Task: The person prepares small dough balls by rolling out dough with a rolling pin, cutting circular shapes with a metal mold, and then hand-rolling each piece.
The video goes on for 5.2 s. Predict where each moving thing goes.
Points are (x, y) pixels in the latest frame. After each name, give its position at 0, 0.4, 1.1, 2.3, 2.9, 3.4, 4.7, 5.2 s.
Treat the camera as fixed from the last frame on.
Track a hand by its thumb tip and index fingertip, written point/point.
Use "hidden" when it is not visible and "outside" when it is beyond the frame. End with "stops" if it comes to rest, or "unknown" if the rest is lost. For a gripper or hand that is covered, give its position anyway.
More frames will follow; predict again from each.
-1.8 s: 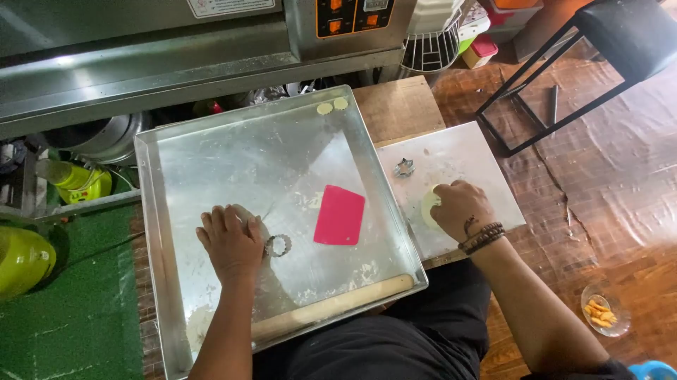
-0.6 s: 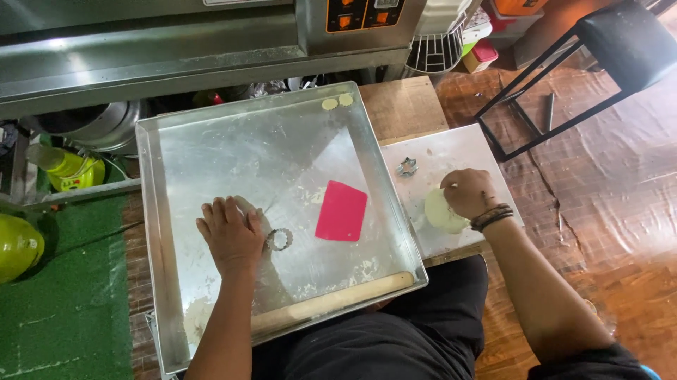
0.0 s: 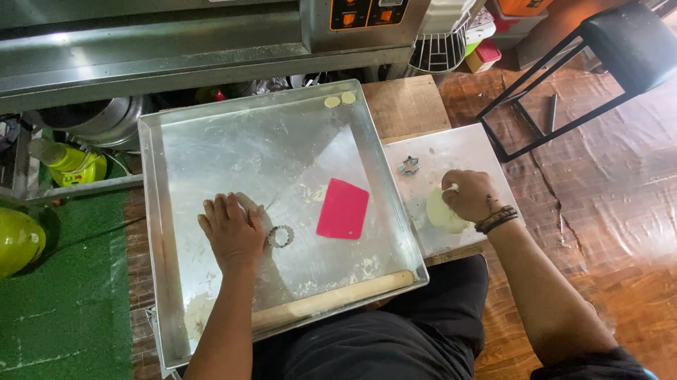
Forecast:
small dough piece: hidden hidden hidden (455, 193) (467, 197) (427, 212) (329, 272) hidden
left hand: (252, 207)/(232, 197) (253, 207)/(231, 196) (251, 207)/(230, 196) (250, 206)/(230, 196) (249, 207)/(229, 197) (238, 206)/(222, 194) (333, 281)/(329, 252) (344, 301)/(353, 290)
right hand: (445, 192)/(442, 185) (452, 183)/(445, 182) (456, 188)/(445, 186) (462, 193)/(448, 176) (471, 196)/(472, 183) (439, 197)/(415, 188) (333, 270)/(335, 266) (343, 284)/(335, 296)

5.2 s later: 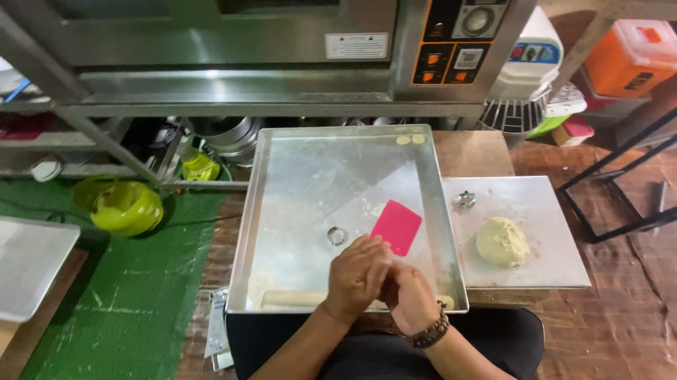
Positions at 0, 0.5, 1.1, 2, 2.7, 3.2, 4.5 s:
small dough piece: hidden hidden hidden (366, 256) (364, 264) (360, 265) (364, 274)
left hand: (383, 260)/(392, 259) (380, 274)/(357, 253) (415, 315)/(402, 266) (362, 261)/(367, 256) (358, 269)/(366, 253) (359, 263)/(363, 259) (362, 264)/(366, 268)
right hand: (385, 267)/(376, 274) (405, 300)/(418, 253) (367, 294)/(369, 251) (379, 252)/(362, 241) (369, 267)/(370, 260) (369, 268)/(366, 263) (366, 272)/(366, 269)

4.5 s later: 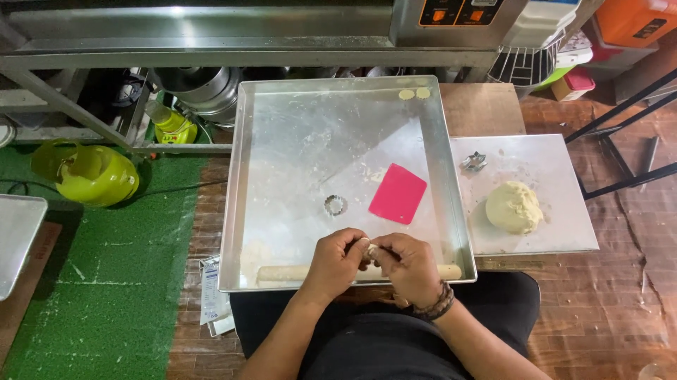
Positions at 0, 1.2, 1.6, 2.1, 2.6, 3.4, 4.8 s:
left hand: (368, 241)/(372, 246) (363, 247)/(370, 247) (365, 251)/(377, 247) (365, 242)/(368, 246) (363, 236)/(365, 260) (379, 255)/(372, 234) (368, 246)/(360, 222)
right hand: (372, 250)/(372, 246) (368, 253)/(368, 233) (367, 256)/(369, 245) (374, 249)/(367, 249) (362, 265)/(365, 248) (380, 239)/(383, 238) (380, 248)/(377, 237)

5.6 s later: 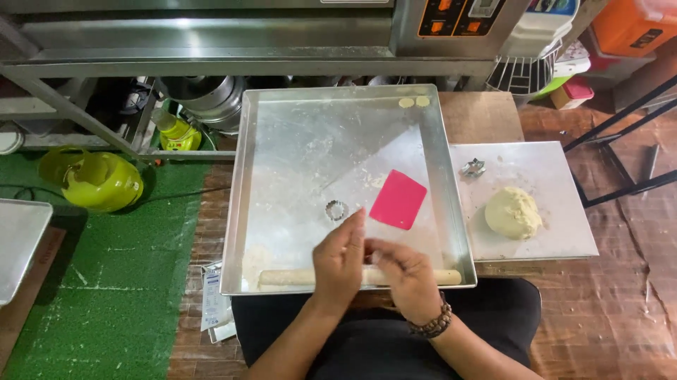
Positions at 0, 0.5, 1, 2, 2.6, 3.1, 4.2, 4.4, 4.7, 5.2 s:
left hand: (362, 233)/(368, 217) (425, 336)/(432, 253) (426, 312)/(420, 228) (430, 316)/(425, 234) (417, 292)/(411, 220) (414, 301)/(411, 243) (430, 305)/(430, 230) (436, 328)/(446, 248) (435, 318)/(440, 241) (420, 292)/(419, 223)
right hand: (375, 258)/(364, 242) (427, 246)/(377, 215) (423, 234)/(374, 206) (418, 217)/(397, 189) (428, 225)/(404, 195) (432, 231)/(407, 201) (439, 251)/(410, 219) (442, 253)/(412, 222) (444, 259)/(413, 227) (405, 261)/(366, 221)

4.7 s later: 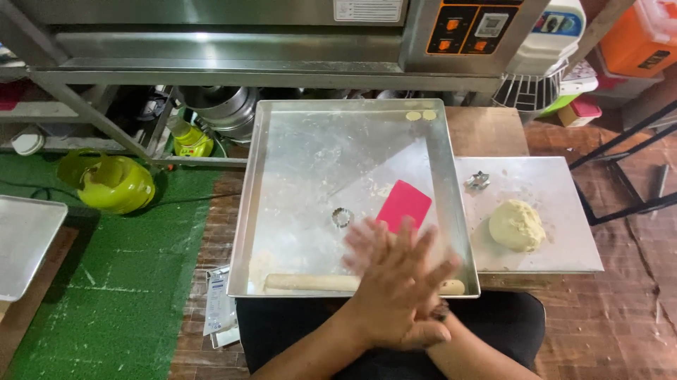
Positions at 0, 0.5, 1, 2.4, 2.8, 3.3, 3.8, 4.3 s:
pink dough scraper: (403, 208) (403, 208) (403, 208) (403, 208) (403, 208) (403, 208) (407, 209) (413, 198)
left hand: (443, 329)/(449, 254) (428, 302)/(428, 235) (447, 337)/(454, 257) (434, 316)/(436, 244) (404, 267)/(406, 221) (355, 264)/(352, 253) (360, 291)/(356, 286) (359, 289)/(364, 281)
right hand: (451, 273)/(421, 240) (414, 272)/(376, 231) (407, 275)/(365, 242) (375, 261)/(348, 248) (373, 262)/(350, 249) (386, 262)/(381, 249) (401, 244)/(400, 236) (403, 287)/(402, 273)

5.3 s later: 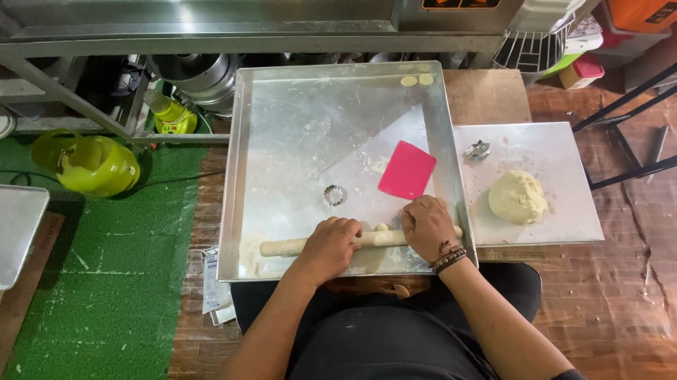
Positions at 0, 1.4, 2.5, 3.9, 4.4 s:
wooden rolling pin: (363, 240) (362, 204) (365, 228) (363, 204) (364, 210)
left hand: (359, 245)/(357, 238) (350, 169)/(342, 164) (363, 214)/(349, 198) (354, 168)/(341, 151) (357, 182)/(345, 167)
right hand: (404, 214)/(405, 213) (393, 165)/(401, 160) (395, 210)/(404, 191) (394, 160)/(403, 149) (391, 179)/(403, 164)

